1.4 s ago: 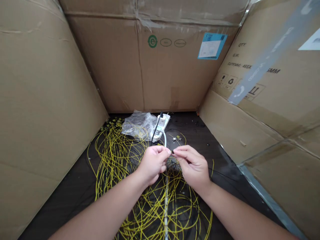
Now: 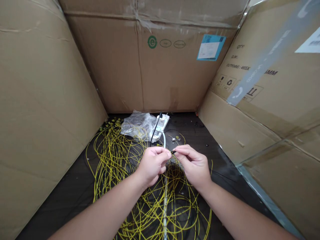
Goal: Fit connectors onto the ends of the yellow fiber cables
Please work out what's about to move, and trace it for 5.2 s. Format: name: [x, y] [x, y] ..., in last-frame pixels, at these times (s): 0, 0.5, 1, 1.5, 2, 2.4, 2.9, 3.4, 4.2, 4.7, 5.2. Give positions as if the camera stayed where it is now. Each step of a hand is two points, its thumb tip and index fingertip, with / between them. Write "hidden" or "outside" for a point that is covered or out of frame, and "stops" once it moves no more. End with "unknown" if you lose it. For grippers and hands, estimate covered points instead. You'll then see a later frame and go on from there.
yellow fiber cable: [170, 155] [171, 155] [172, 155] [170, 152] [172, 154] [173, 155] [173, 155] [174, 157] [176, 158] [175, 156] [176, 160]
left hand: [174, 154]/[170, 158] [174, 153]/[169, 157] [172, 154]/[170, 157] [172, 151]/[169, 155] [173, 154]/[169, 157] [171, 155]/[169, 158] [173, 156]/[168, 160] [173, 157]/[169, 160] [177, 159]/[177, 163] [175, 158]/[176, 161] [176, 160]/[176, 164]
right hand: [176, 154]/[174, 152] [178, 154]/[175, 152] [179, 152]/[176, 150] [176, 151]/[170, 154] [174, 154]/[174, 158] [178, 150]/[176, 156] [176, 155]/[178, 161] [176, 156]/[178, 162] [178, 157]/[181, 164] [179, 157]/[178, 157] [180, 163]/[178, 166]

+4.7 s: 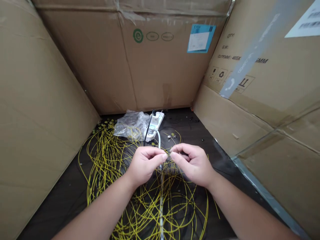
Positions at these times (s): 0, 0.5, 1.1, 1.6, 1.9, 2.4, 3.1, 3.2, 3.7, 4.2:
right hand: [171, 155]/[171, 155] [173, 161]/[171, 165] [169, 155]/[170, 155] [171, 160]/[168, 161] [172, 160]/[172, 163] [170, 158]/[167, 157] [172, 160]/[169, 160] [172, 161]/[170, 162] [168, 158]/[173, 161] [170, 161]/[168, 160]

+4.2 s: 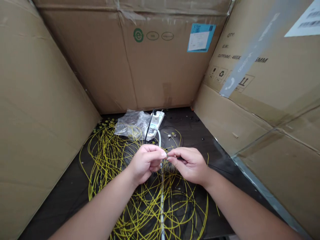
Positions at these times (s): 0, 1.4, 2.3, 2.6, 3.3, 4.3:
left hand: [167, 155]/[164, 159] [167, 156]/[165, 159] [167, 160]/[165, 172] [167, 154]/[166, 160] [169, 156]/[168, 164] [168, 156]/[165, 161]

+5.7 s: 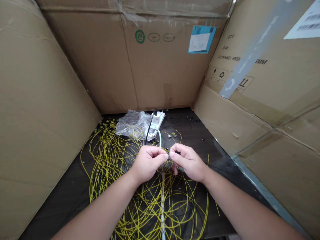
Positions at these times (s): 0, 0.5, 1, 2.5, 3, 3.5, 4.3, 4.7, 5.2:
left hand: [169, 157]/[168, 163] [167, 153]/[166, 158] [170, 156]/[168, 163] [169, 159]/[169, 169] [170, 159]/[169, 170] [167, 155]/[167, 163] [168, 156]/[167, 165] [167, 160]/[166, 171] [168, 151]/[168, 155]
right hand: [169, 154]/[172, 158] [170, 155]/[168, 151] [170, 157]/[171, 159] [171, 157]/[175, 160] [172, 159]/[177, 160] [170, 153]/[170, 153] [170, 156]/[171, 157] [169, 155]/[173, 160] [177, 145]/[171, 147]

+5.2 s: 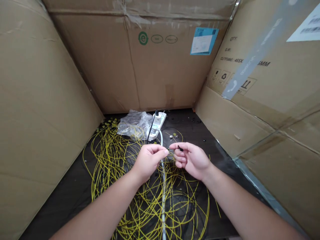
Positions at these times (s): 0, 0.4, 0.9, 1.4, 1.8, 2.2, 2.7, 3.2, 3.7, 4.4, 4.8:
small black connector: [181, 149] [173, 150] [172, 150] [171, 149] [171, 149] [170, 148] [169, 149] [169, 149] stops
right hand: [178, 145]/[173, 147] [174, 147]/[170, 144] [174, 146]/[170, 144] [175, 147]/[170, 144] [174, 147]/[171, 144] [174, 149]/[169, 145] [173, 149]/[168, 146] stops

